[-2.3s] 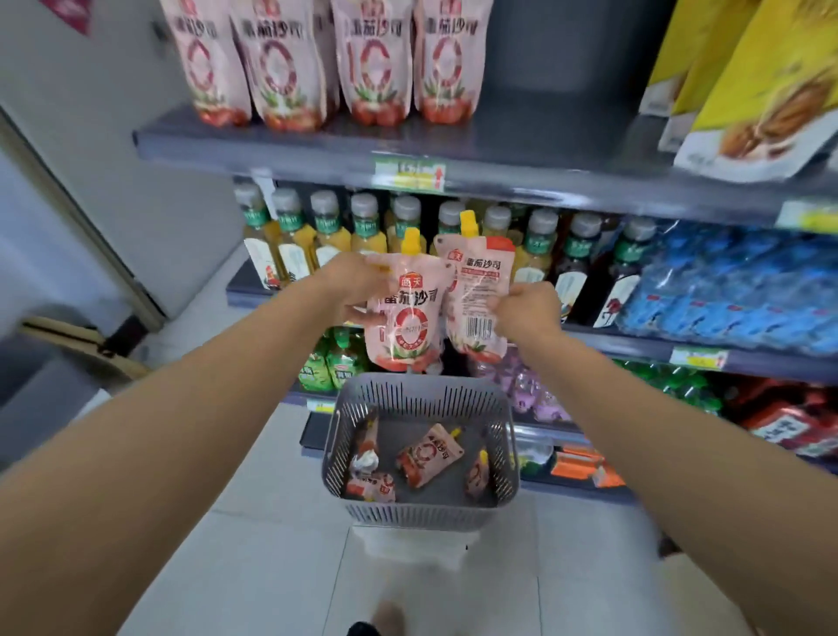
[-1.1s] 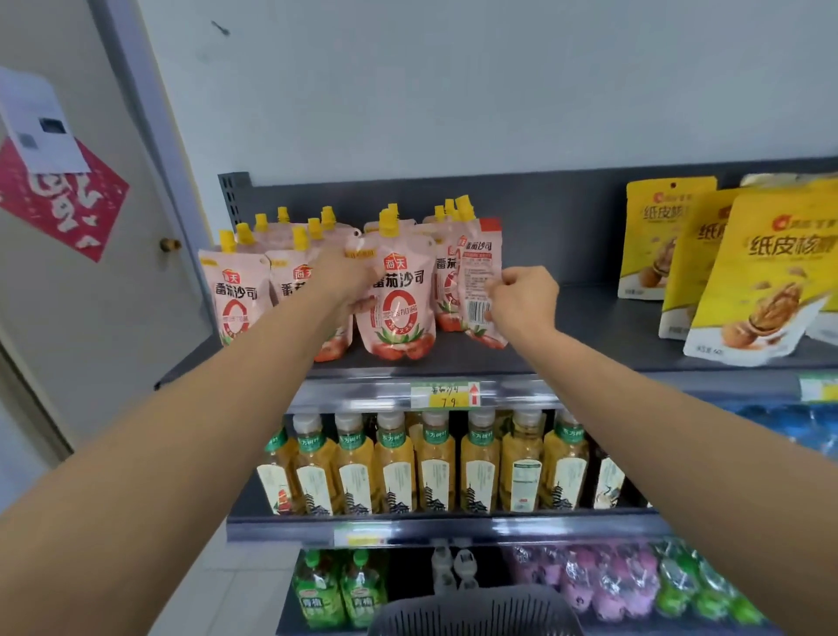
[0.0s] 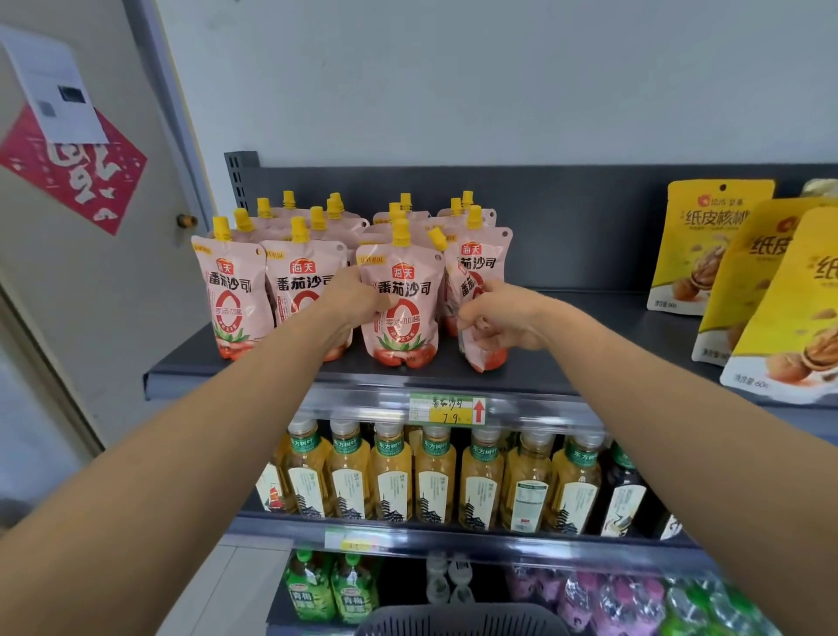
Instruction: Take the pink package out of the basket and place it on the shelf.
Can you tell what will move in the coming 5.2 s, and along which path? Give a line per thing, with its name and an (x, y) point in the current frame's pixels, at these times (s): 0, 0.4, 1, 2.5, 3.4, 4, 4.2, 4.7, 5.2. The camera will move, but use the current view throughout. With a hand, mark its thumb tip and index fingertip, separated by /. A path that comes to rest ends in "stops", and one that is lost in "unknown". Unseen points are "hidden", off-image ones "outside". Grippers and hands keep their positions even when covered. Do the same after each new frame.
pink ketchup pouch with yellow cap: (471, 315) (467, 312) (464, 307) (480, 299) (482, 297) (514, 334) stops
left hand: (397, 299)/(394, 286) (396, 302)/(396, 288) (394, 302)/(394, 288) (369, 296)/(349, 277) (434, 330)/(428, 321) (467, 358)/(468, 342) (468, 360)/(468, 346) (481, 365)/(480, 351) (440, 605)/(446, 592)
right hand: (461, 328)/(459, 310) (464, 322)/(464, 319) (464, 337)/(465, 327) (483, 333)/(495, 310) (491, 334)/(508, 309) (500, 333)/(513, 324) (505, 328)/(515, 324) (506, 329)/(511, 334) (478, 611)/(497, 613)

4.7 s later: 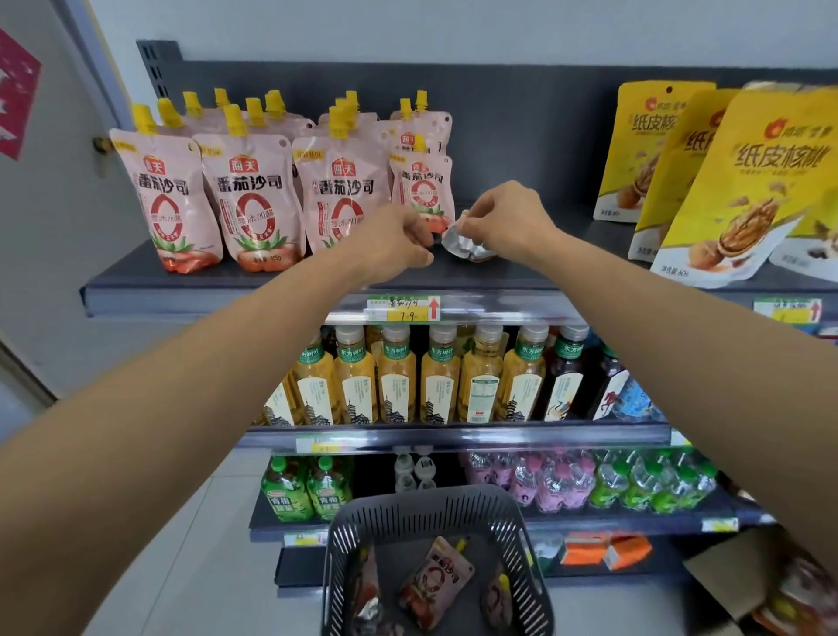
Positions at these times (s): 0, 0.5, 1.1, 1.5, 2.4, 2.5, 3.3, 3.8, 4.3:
pink ketchup pouch with yellow cap: (367, 586) (367, 586) (367, 586) (367, 586) (391, 571) (391, 567) (496, 509) (527, 272) (503, 159)
pink ketchup pouch with yellow cap: (436, 581) (436, 581) (436, 581) (436, 581) (412, 546) (415, 543) (568, 511) (594, 258) (586, 153)
left hand: (434, 257)/(433, 245) (403, 477)/(409, 467) (365, 557)/(367, 559) (361, 576)/(358, 578) (379, 578)/(372, 580) (382, 580)/(373, 579) (422, 456)/(421, 439) (465, 273)/(460, 235) (478, 174)/(478, 138)
right hand: (458, 223)/(463, 230) (436, 478)/(453, 477) (441, 553)/(449, 549) (437, 577)/(445, 575) (430, 579)/(439, 579) (438, 575)/(444, 576) (514, 440)/(508, 449) (576, 256)/(569, 251) (596, 151)/(591, 145)

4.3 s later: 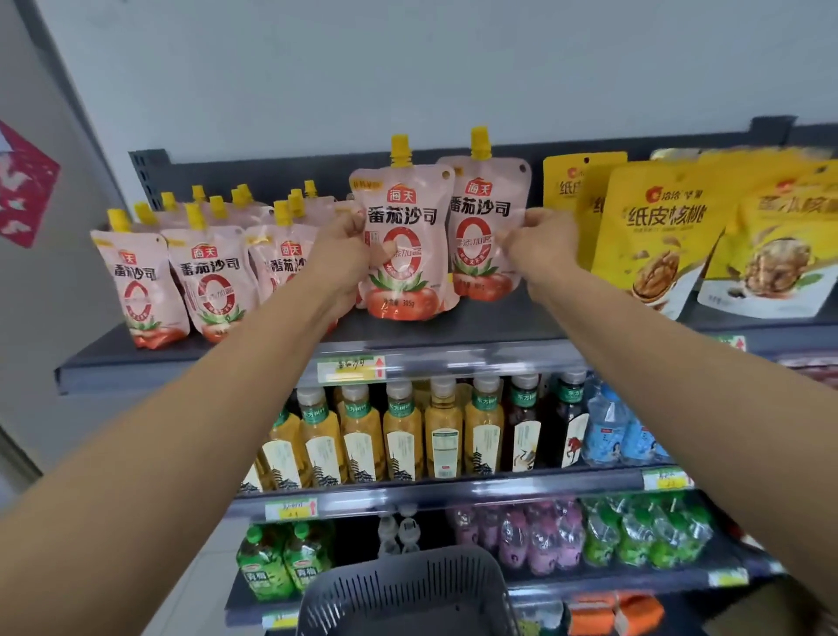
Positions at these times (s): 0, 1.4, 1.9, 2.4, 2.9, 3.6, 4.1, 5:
pink ketchup pouch with yellow cap: (430, 299) (430, 299) (430, 299) (430, 299) (430, 299) (430, 299) (428, 298) (456, 241)
pink ketchup pouch with yellow cap: (402, 241) (412, 225) (410, 225) (429, 220) (400, 223) (374, 247) (370, 259) (385, 262)
pink ketchup pouch with yellow cap: (483, 228) (447, 231) stops
left hand: (395, 250)/(394, 222) (400, 235)/(399, 215) (399, 235)/(396, 215) (421, 229)/(413, 211) (393, 228)/(390, 206) (364, 251)/(360, 229) (360, 262)/(356, 238) (375, 269)/(369, 251)
right hand: (501, 224)/(497, 219) (462, 233)/(455, 224) (471, 229)/(472, 218) (473, 219)/(472, 221) (470, 229)/(467, 228) (437, 266)/(458, 274) (426, 290)/(442, 289) (452, 249)/(464, 238)

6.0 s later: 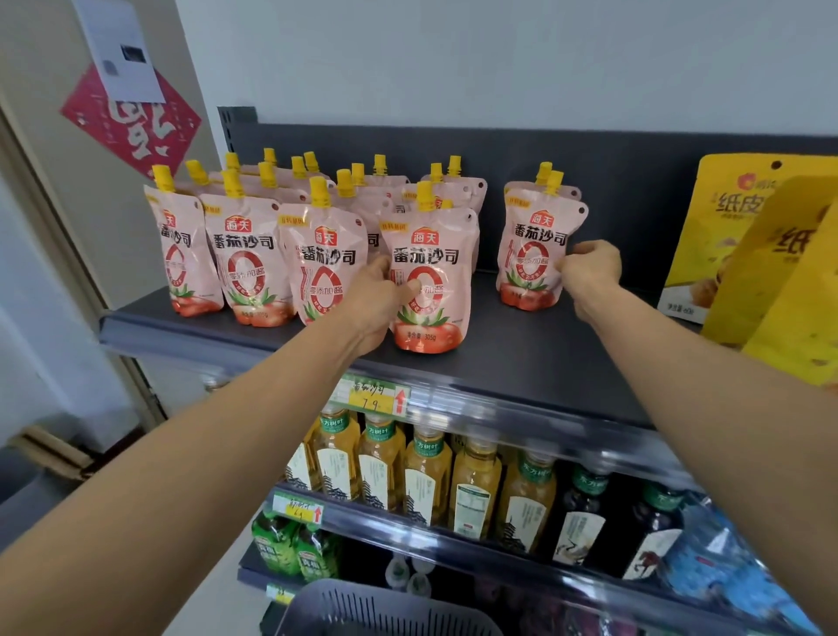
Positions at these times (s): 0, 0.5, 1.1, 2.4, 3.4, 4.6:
pink ketchup pouch with yellow cap: (537, 249) (535, 251) (537, 196) stops
left hand: (418, 291)/(416, 264) (406, 296)/(415, 269) (383, 292)/(388, 265) outside outside (331, 582)/(328, 572)
right hand: (561, 263)/(573, 248) (558, 251)/(562, 234) (513, 251)/(505, 242) outside outside (455, 583)/(454, 570)

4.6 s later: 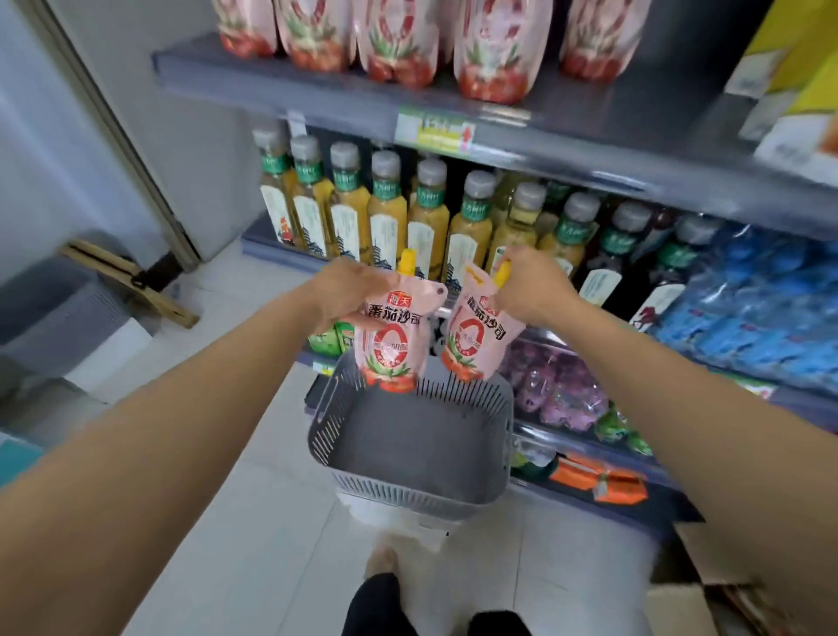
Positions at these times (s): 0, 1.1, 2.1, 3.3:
pink ketchup pouch with yellow cap: (394, 330) outside (545, 3) (608, 21)
pink ketchup pouch with yellow cap: (478, 328) outside outside outside
left hand: (403, 281)/(393, 288) outside outside outside
right hand: (499, 294)/(500, 284) outside outside outside

